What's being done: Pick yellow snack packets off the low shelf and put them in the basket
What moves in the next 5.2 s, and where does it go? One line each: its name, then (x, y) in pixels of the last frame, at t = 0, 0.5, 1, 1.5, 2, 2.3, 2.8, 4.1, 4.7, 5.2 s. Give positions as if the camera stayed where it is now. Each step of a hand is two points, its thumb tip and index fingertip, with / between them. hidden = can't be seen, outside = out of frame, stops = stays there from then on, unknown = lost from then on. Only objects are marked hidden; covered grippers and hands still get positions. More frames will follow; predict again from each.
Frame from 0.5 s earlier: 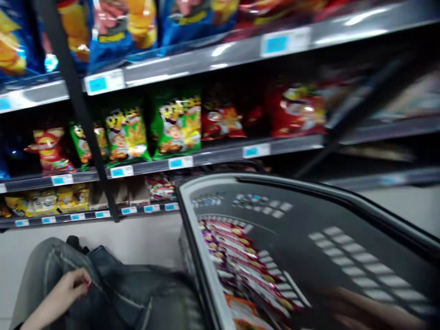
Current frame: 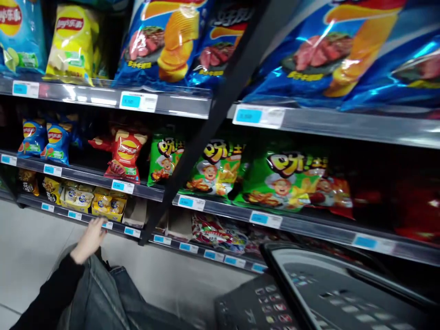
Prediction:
small yellow snack packet: hidden (104, 202) (139, 264) (154, 252) (144, 249) (145, 250) (152, 261) (180, 267) (168, 265) (146, 280)
small yellow snack packet: hidden hidden hidden hidden hidden hidden hidden (111, 203) (137, 253) (147, 263)
left hand: (104, 229)/(109, 221) (108, 197)/(106, 197) (143, 241)/(139, 245) (149, 257)/(149, 247) (145, 257)/(149, 249) (140, 251)/(145, 240) (146, 254)/(155, 254) (116, 194)/(114, 191) (134, 244)/(123, 234) (139, 252)/(128, 239)

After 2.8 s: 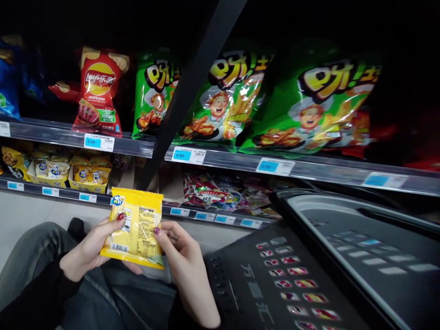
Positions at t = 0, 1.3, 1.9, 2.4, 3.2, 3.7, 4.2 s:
small yellow snack packet: (135, 227) (171, 230) (157, 230) (128, 251) (121, 221) (125, 239) hidden
small yellow snack packet: hidden (89, 173) (116, 221) (129, 231) (176, 230) (127, 232) (120, 238)
left hand: (127, 220)/(139, 219) (94, 161)/(92, 159) (109, 210)/(97, 201) (119, 220)/(106, 207) (112, 210)/(107, 195) (123, 220)/(125, 220) (105, 205)/(114, 211)
right hand: (153, 226)/(152, 233) (170, 226)/(168, 214) (150, 221)/(151, 213) (130, 228)/(129, 218) (172, 220)/(169, 209) (134, 242)/(132, 214) (130, 240)/(137, 242)

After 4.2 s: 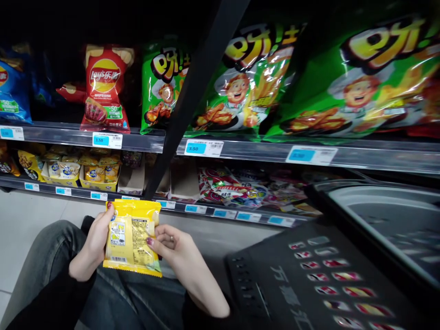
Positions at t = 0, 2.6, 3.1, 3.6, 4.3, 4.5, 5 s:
small yellow snack packet: hidden (166, 223) (168, 226) (155, 219) (138, 212) (132, 214) (127, 212)
small yellow snack packet: hidden (67, 170) (132, 220) (135, 229) (133, 234) (128, 229) (181, 225)
left hand: (115, 204)/(125, 209) (84, 149)/(81, 145) (123, 212)/(120, 197) (126, 217)/(130, 214) (129, 227)/(130, 219) (122, 215)/(125, 218) (121, 218)/(130, 220)
right hand: (143, 239)/(150, 241) (165, 222)/(162, 211) (160, 220)/(159, 210) (157, 219)/(155, 213) (141, 225)/(137, 219) (137, 225)/(133, 220) (173, 225)/(175, 237)

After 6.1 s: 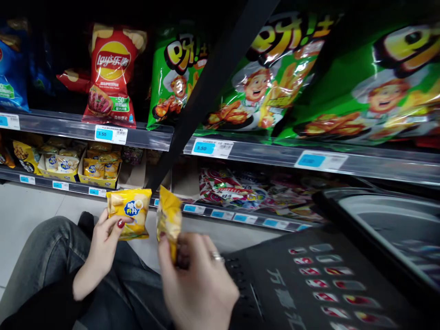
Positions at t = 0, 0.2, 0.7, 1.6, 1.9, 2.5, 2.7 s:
small yellow snack packet: (130, 214) (133, 210) (145, 214) (182, 215) (172, 217) (150, 212) (144, 211)
small yellow snack packet: (169, 223) (150, 228) (142, 239) (173, 233) (164, 231) hidden hidden
small yellow snack packet: hidden hidden hidden (86, 163) (92, 212) (152, 260) (148, 252)
left hand: (123, 219)/(133, 219) (127, 231)/(131, 222) (124, 223)/(129, 215) (93, 158)/(92, 157) (83, 186)/(73, 185) (145, 228)/(142, 225) (140, 219)/(137, 221)
right hand: (161, 233)/(163, 246) (136, 247)/(129, 237) (143, 230)/(142, 217) (180, 220)/(173, 212) (166, 219)/(167, 211) unknown

